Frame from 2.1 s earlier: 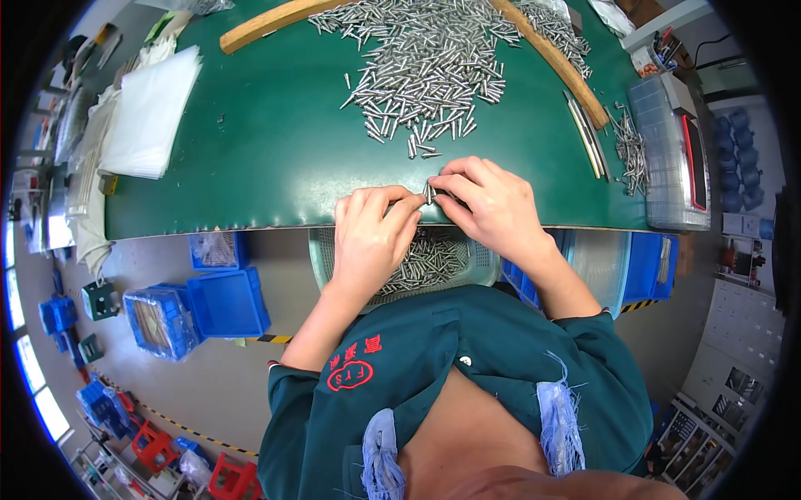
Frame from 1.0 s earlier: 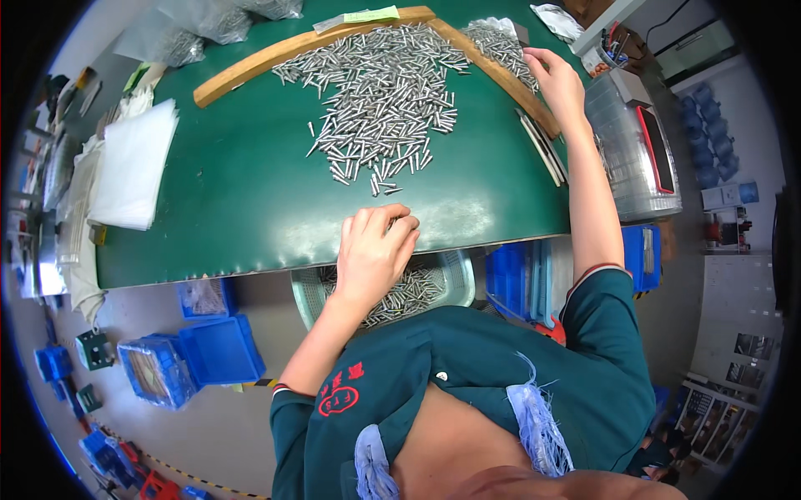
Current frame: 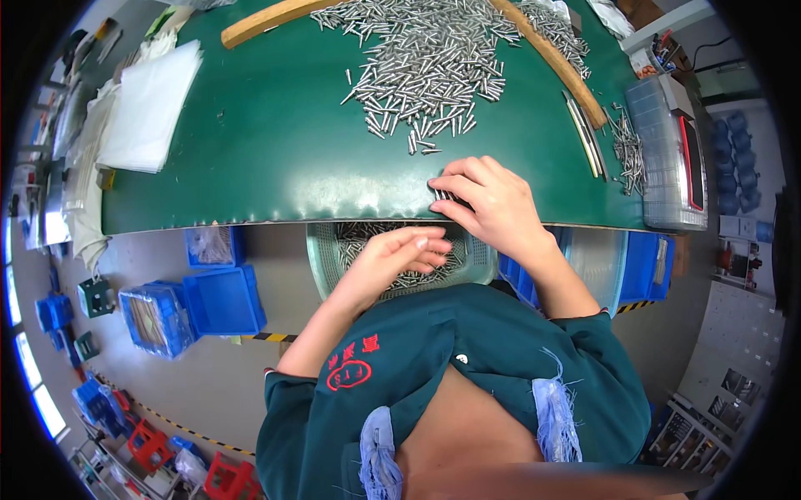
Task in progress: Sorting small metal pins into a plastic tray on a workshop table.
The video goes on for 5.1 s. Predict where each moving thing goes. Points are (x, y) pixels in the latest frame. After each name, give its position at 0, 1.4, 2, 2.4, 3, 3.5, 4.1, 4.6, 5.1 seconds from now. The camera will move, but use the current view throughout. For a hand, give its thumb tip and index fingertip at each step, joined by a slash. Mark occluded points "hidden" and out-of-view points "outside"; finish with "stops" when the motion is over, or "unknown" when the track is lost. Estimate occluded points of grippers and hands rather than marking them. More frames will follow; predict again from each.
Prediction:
bunch of small metal pins: (443, 195) (426, 222) (458, 211) (420, 244) hidden hidden hidden hidden hidden
bunch of small metal pins: hidden hidden hidden hidden (418, 150) (394, 147) (395, 149) (427, 146) (413, 170)
left hand: (422, 234)/(440, 234) (430, 227)/(441, 228) (405, 230)/(419, 215) (386, 192)/(395, 175) (401, 157)/(405, 139) (387, 157)/(387, 137) (392, 155)/(395, 138) (415, 156)/(418, 140) (399, 177)/(398, 158)
right hand: (442, 207)/(441, 187) (445, 229)/(425, 195) (459, 192)/(442, 196) (440, 226)/(427, 219) (429, 162)/(429, 149) (414, 147)/(417, 135) (574, 24)/(570, 12) (445, 157)/(443, 148) (437, 175)/(432, 164)

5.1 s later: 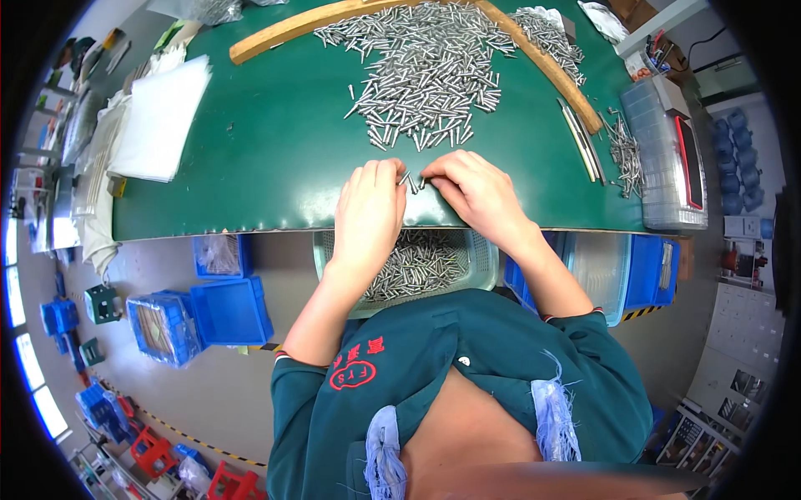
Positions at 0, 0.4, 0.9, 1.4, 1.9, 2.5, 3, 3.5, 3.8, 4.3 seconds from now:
bunch of small metal pins: (413, 182) (413, 188) (431, 230) (433, 233) (425, 246) (423, 248) (433, 252) hidden hidden hidden
bunch of small metal pins: hidden hidden hidden hidden hidden hidden hidden (386, 139) (388, 159) (406, 170)
left hand: (400, 189)/(399, 171) (393, 208)/(388, 192) (417, 230)/(437, 240) (432, 236)/(443, 241) (431, 249)/(435, 253) (434, 255)/(432, 256) (374, 207)/(384, 196) (376, 151)/(373, 130) (373, 164)/(363, 155) (376, 149)/(383, 136)
right hand: (437, 187)/(432, 177) (419, 200)/(416, 174) (435, 239)/(424, 218) (447, 235)/(425, 208) (440, 244)/(416, 205) (431, 244)/(411, 219) (435, 239)/(414, 229) (418, 171)/(408, 146) (413, 162)/(412, 147) (412, 185)/(411, 168)

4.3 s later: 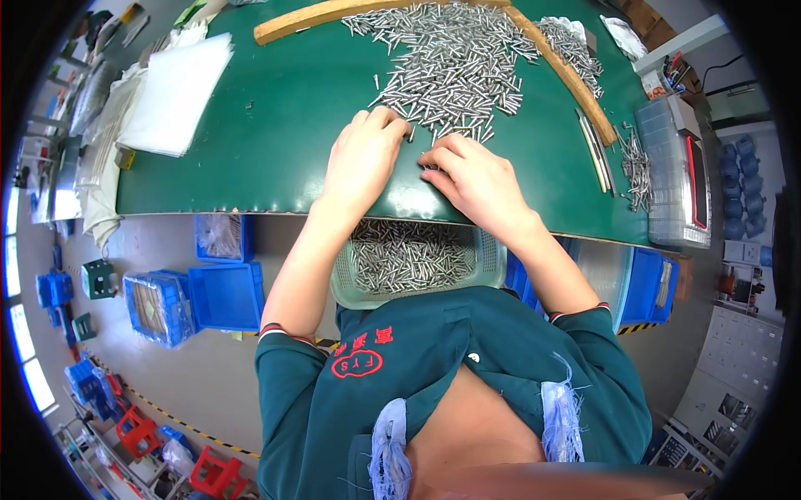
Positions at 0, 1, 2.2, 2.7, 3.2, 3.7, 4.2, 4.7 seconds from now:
bunch of small metal pins: (424, 164) (420, 175) (444, 219) (446, 224) (448, 227) (443, 228) (478, 203) (437, 233)
left hand: (395, 141)/(403, 129) (402, 183)/(403, 171) (430, 222)/(452, 234) (444, 227)/(462, 238) (446, 233)/(464, 238) (446, 233)/(460, 240) (421, 219)/(435, 207) (407, 200)/(433, 178)
right hand: (429, 179)/(429, 163) (427, 189)/(426, 163) (446, 227)/(444, 211) (460, 229)/(443, 204) (460, 233)/(444, 200) (457, 234)/(442, 219) (483, 188)/(467, 193) (460, 229)/(446, 227)

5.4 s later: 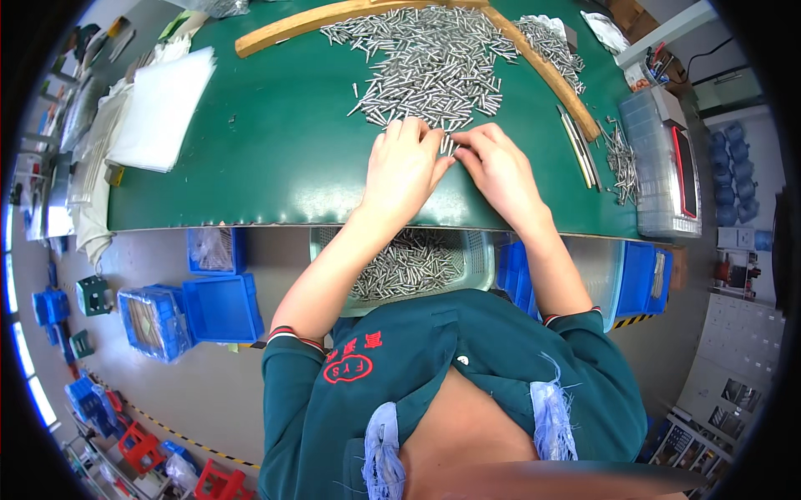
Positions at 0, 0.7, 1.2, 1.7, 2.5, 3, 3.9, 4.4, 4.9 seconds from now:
bunch of small metal pins: (448, 145) (434, 174) (435, 181) (416, 198) (437, 210) (436, 231) stops
left hand: (443, 160)/(439, 136) (427, 188)/(423, 162) (428, 195)/(423, 177) (416, 210)/(411, 188) (417, 237)/(436, 240) (434, 234)/(450, 242) (433, 236)/(444, 245) (426, 231)/(437, 228) (422, 231)/(435, 229)
right hand: (460, 156)/(459, 142) (463, 181)/(472, 175) (451, 192)/(464, 187) (436, 197)/(430, 183) (434, 220)/(435, 204) (448, 243)/(433, 220) (447, 242)/(430, 205) (448, 217)/(434, 194) (447, 215)/(435, 190)

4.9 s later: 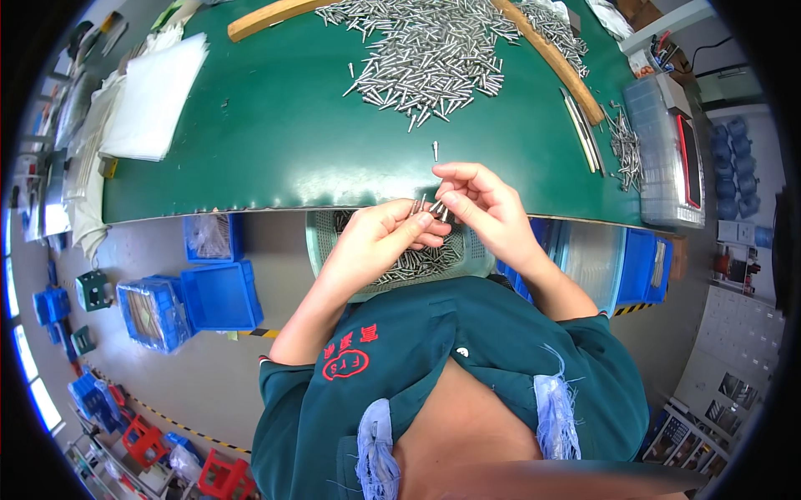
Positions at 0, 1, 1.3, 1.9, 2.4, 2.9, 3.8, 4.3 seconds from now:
bunch of small metal pins: (431, 209) (439, 223) hidden hidden hidden hidden hidden hidden
small metal pin: (417, 205) (390, 193) (405, 202) (445, 202) (552, 69) hidden hidden hidden
bunch of small metal pins: hidden hidden hidden hidden hidden hidden (439, 126) (429, 148)
left hand: (421, 213)/(434, 211) (398, 197)/(413, 195) (410, 209)/(425, 207) (390, 210)/(396, 217) (359, 207)/(368, 193) (341, 205)/(350, 189) (427, 139)/(426, 113) (424, 173)/(426, 149)
right hand: (447, 196)/(434, 171) (446, 206)/(429, 192) (431, 205)/(420, 186) (449, 188)/(438, 202) (557, 64)/(548, 60) (589, 29)/(587, 27) (464, 143)/(466, 137) (452, 159)/(444, 145)

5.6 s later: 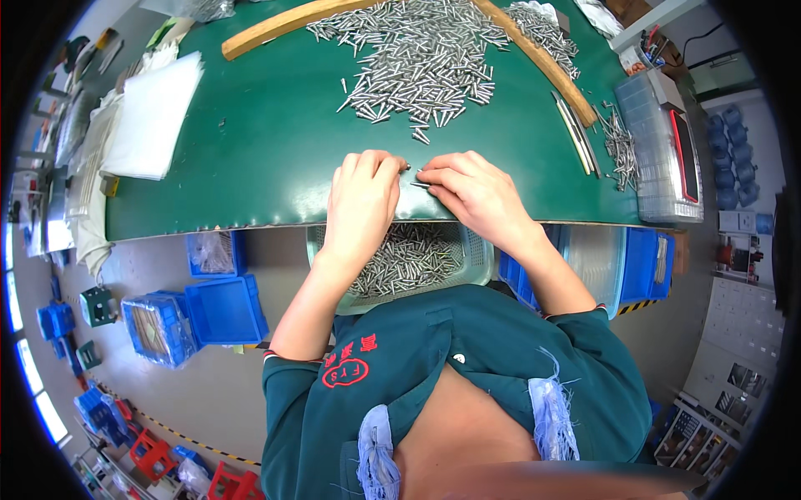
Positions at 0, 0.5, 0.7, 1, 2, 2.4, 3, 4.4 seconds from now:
bunch of small metal pins: (417, 177) (417, 188) (408, 190) (411, 192) (419, 196) (423, 198) (433, 226) (425, 192)
left hand: (395, 182)/(402, 172) (382, 191)/(391, 186) (386, 190)/(387, 178) (395, 207)/(390, 187) (407, 210)/(406, 192) (397, 230)/(403, 222) (427, 221)/(448, 226) (422, 194)/(435, 201)
right hand: (436, 192)/(427, 180) (436, 199)/(433, 188) (427, 205)/(424, 190) (432, 207)/(419, 172) (432, 213)/(430, 185) (422, 206)/(418, 187) (446, 237)/(433, 218) (446, 188)/(431, 150)

